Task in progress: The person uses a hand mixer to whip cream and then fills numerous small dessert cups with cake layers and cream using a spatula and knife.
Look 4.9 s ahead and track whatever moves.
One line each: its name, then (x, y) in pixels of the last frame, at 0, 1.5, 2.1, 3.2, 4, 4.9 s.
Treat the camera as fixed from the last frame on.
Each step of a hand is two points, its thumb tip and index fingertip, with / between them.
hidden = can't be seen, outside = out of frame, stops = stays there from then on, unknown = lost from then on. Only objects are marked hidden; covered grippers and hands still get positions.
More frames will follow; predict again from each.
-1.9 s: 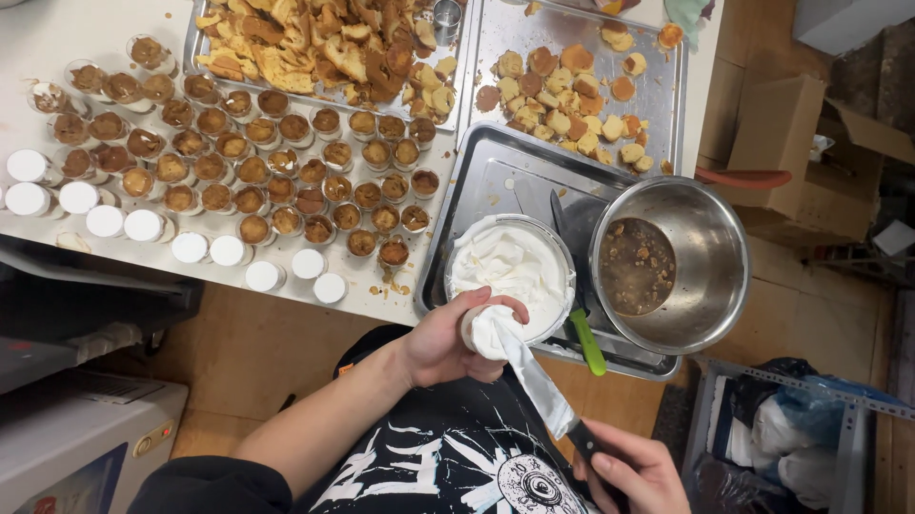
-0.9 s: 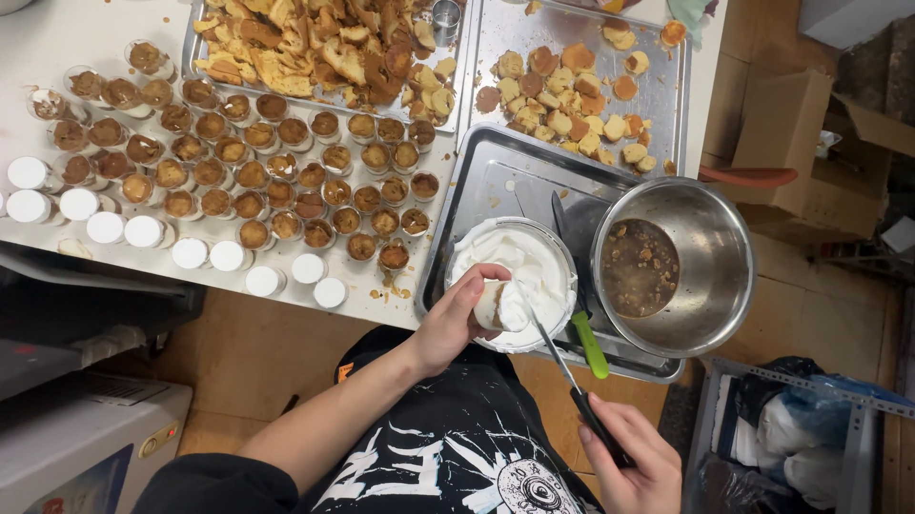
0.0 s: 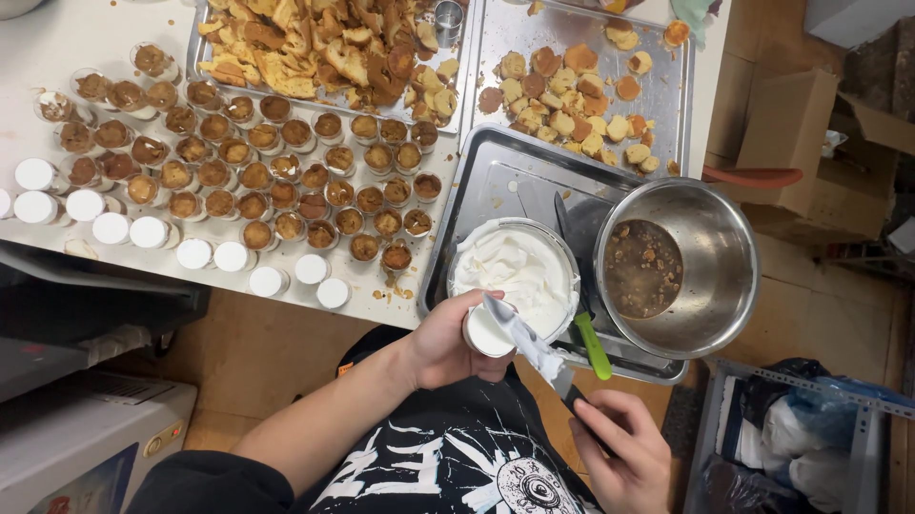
black-handled knife: (558, 377) (597, 358) (558, 352) (614, 398) (539, 366) (567, 352)
small clear dessert cup: (489, 330) (492, 301) (500, 320) (484, 320) (485, 322) (502, 310)
left hand: (495, 291)/(506, 323) (463, 272)/(492, 283) (471, 329)/(489, 295) (465, 281)/(495, 294) (466, 279)/(491, 303) (470, 292)/(500, 283)
right hand: (577, 424)/(582, 401) (605, 427)/(615, 384) (579, 406)/(572, 364) (617, 457)/(628, 427) (570, 422)/(566, 381) (583, 406)/(581, 366)

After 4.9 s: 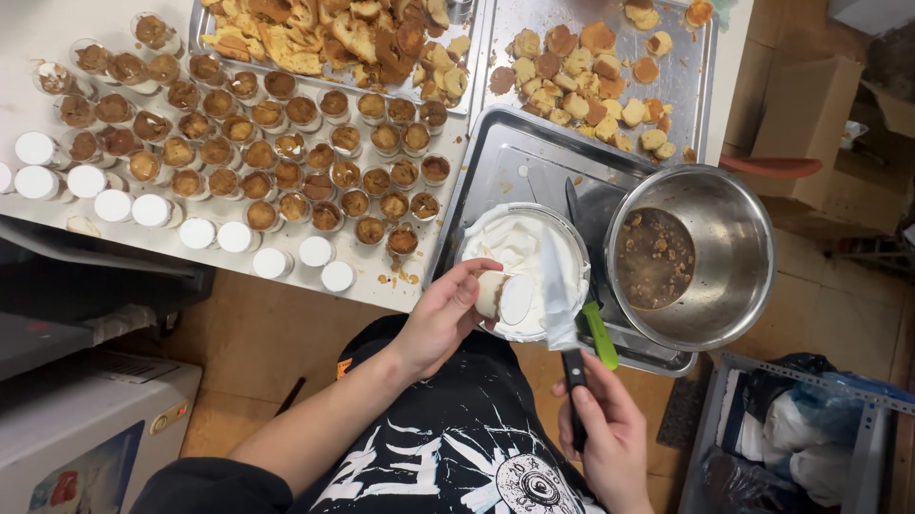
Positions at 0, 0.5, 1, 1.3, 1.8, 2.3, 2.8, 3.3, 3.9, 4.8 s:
black-handled knife: (566, 340) (563, 339) (544, 341) (555, 356) (552, 341) (552, 344) (543, 347) (543, 330) (554, 331) (560, 330)
small clear dessert cup: (502, 297) (502, 296) (501, 295) (500, 281) (506, 303) (504, 306) (501, 304) (491, 291) (490, 289) (418, 297)
left hand: (469, 277)/(500, 269) (471, 277)/(498, 272) (473, 278)/(498, 271) (471, 282)/(486, 267) (477, 292)/(495, 281) (484, 298)/(495, 280) (488, 305)/(495, 279) (497, 324)/(495, 263) (500, 313)/(471, 260) (434, 316)/(391, 268)
right hand: (581, 395)/(581, 354) (574, 397)/(581, 357) (558, 398)/(565, 360) (568, 417)/(574, 375) (575, 391)/(568, 351) (577, 391)/(569, 352) (580, 396)/(563, 357) (565, 373)/(558, 340) (575, 374)/(565, 340) (581, 369)/(570, 335)

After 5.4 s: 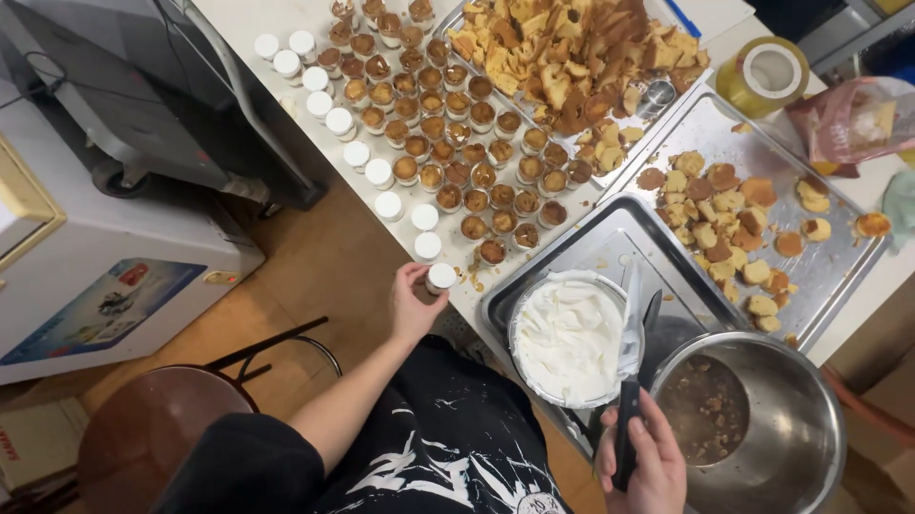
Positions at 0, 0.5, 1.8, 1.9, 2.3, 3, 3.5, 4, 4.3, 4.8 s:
black-handled knife: (629, 374) (638, 366) (658, 382) (677, 392) (744, 465) (670, 452) (657, 471) (712, 472) (715, 493) outside
small clear dessert cup: (439, 280) (325, 209) (344, 56) stops
small clear dessert cup: (490, 253) (490, 253) (490, 253) (490, 253) (490, 253) (498, 316) (573, 377) (709, 454) (718, 456) (720, 452)
left hand: (445, 292)/(419, 267) (345, 218)/(303, 204) (432, 321)/(452, 308) (453, 332)/(474, 312) (497, 308)/(499, 289) (510, 326)/(497, 298) (572, 392)/(568, 350) (682, 474)/(693, 419) (696, 482)/(700, 418) (694, 472)/(709, 414)
right hand: (638, 427)/(638, 389) (642, 424)/(644, 384) (640, 426)/(655, 396) (663, 441)/(675, 408) outside/(745, 484) (678, 490)/(684, 461) outside/(667, 481) outside outside outside

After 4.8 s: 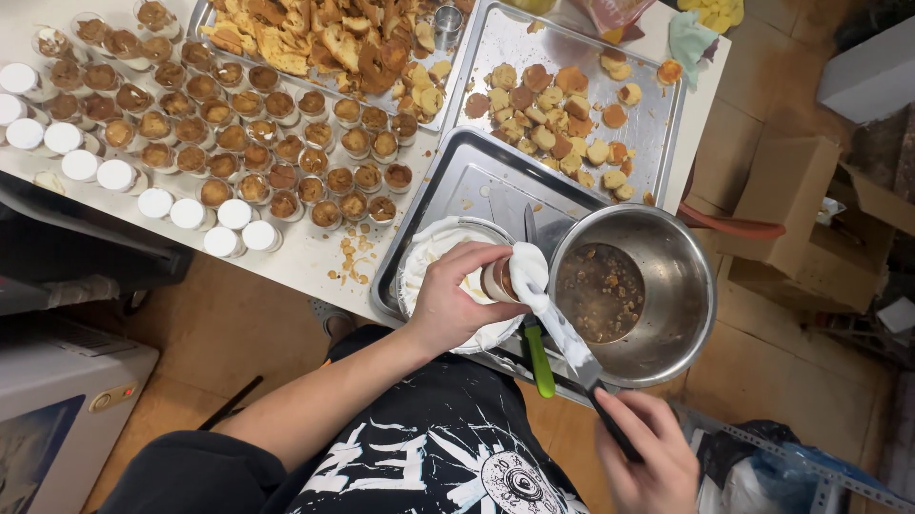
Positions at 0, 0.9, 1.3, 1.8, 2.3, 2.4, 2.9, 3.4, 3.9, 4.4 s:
black-handled knife: (583, 366) (576, 385) (593, 375) (588, 382) (576, 368) (574, 372) (516, 345) (549, 347) (540, 341) (536, 342)
small clear dessert cup: (508, 277) (504, 308) (498, 310) (498, 307) (491, 287) (475, 268) (469, 284) (462, 271) (467, 275) (464, 290)
left hand: (523, 309)/(513, 251) (497, 345)/(527, 288) (494, 352)/(506, 287) (492, 345)/(508, 285) (472, 294)/(506, 268) (450, 271)/(489, 250) (446, 251)/(494, 267) (436, 234)/(478, 264) (433, 251)/(466, 254) (455, 252)/(479, 291)
right hand: (602, 426)/(605, 394) (602, 447)/(606, 404) (615, 440)/(619, 394) (602, 442)/(614, 408) (589, 416)/(595, 391) (592, 420)/(599, 393) (550, 394)/(534, 355) (577, 405)/(574, 362) (557, 397)/(558, 353) (556, 395)/(561, 370)

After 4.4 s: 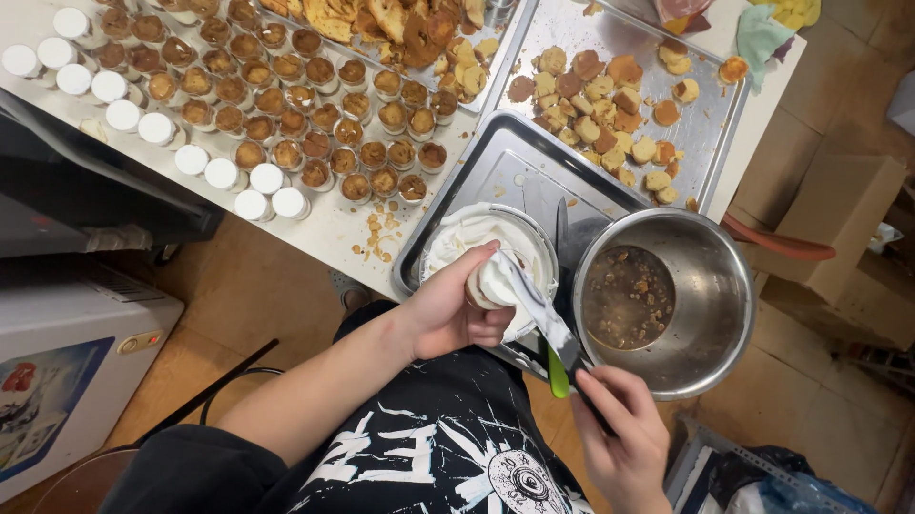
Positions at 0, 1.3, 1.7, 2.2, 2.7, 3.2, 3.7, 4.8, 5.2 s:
black-handled knife: (562, 343) (572, 351) (568, 343) (564, 344) (564, 357) (597, 374) (560, 400) (572, 344) (559, 365)
small clear dessert cup: (492, 283) (491, 291) (493, 293) (492, 282) (493, 285) (496, 298) (497, 295) (511, 291) (511, 279)
left hand: (489, 242)/(510, 284) (486, 251)/(514, 273) (477, 255)/(506, 274) (471, 251)/(505, 275) (489, 250)/(510, 294) (492, 251)/(502, 311) (486, 251)/(505, 301) (479, 262)/(512, 272) (483, 260)/(508, 262)
right hand: (577, 399)/(585, 374) (591, 411)/(596, 368) (575, 397)/(584, 361) (572, 398)/(583, 363) (576, 399)/(584, 382) (612, 426)/(627, 400) (592, 447)/(597, 418) (580, 405)/(593, 364) (563, 411)/(575, 375)

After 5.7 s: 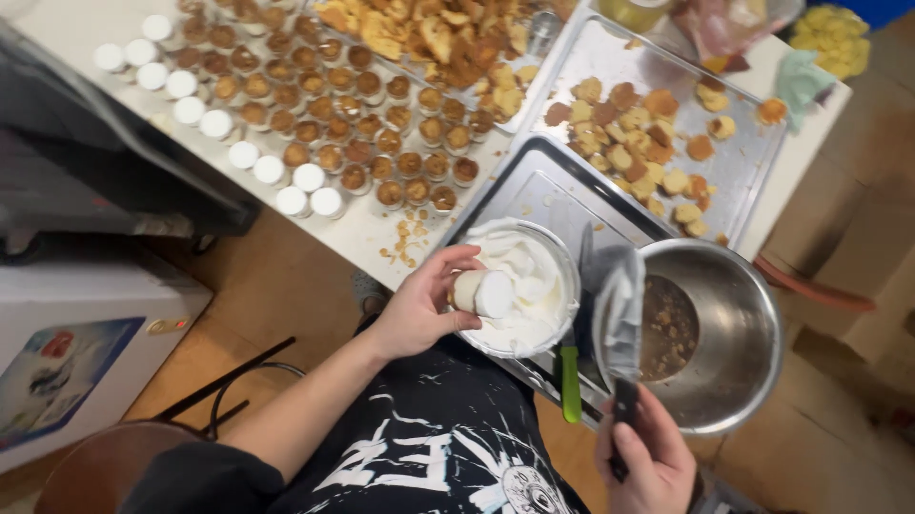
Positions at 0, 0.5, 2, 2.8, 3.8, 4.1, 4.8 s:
black-handled knife: (625, 371) (613, 355) (554, 340) (572, 343) (588, 331) (596, 332) (601, 343)
small clear dessert cup: (482, 293) (380, 271) (511, 300) (469, 307) (351, 245) (359, 220) (359, 220)
left hand: (474, 322)/(474, 256) (418, 290)/(400, 257) (502, 342)/(508, 283) (455, 301)/(490, 288) (384, 258)/(359, 233) (371, 249)/(359, 226) (410, 246)/(392, 217)
right hand: (618, 433)/(633, 389) (616, 413)/(623, 370) (575, 385)/(557, 351) (590, 388)/(575, 349) (603, 380)/(586, 343) (609, 380)/(595, 342) (609, 384)/(603, 351)

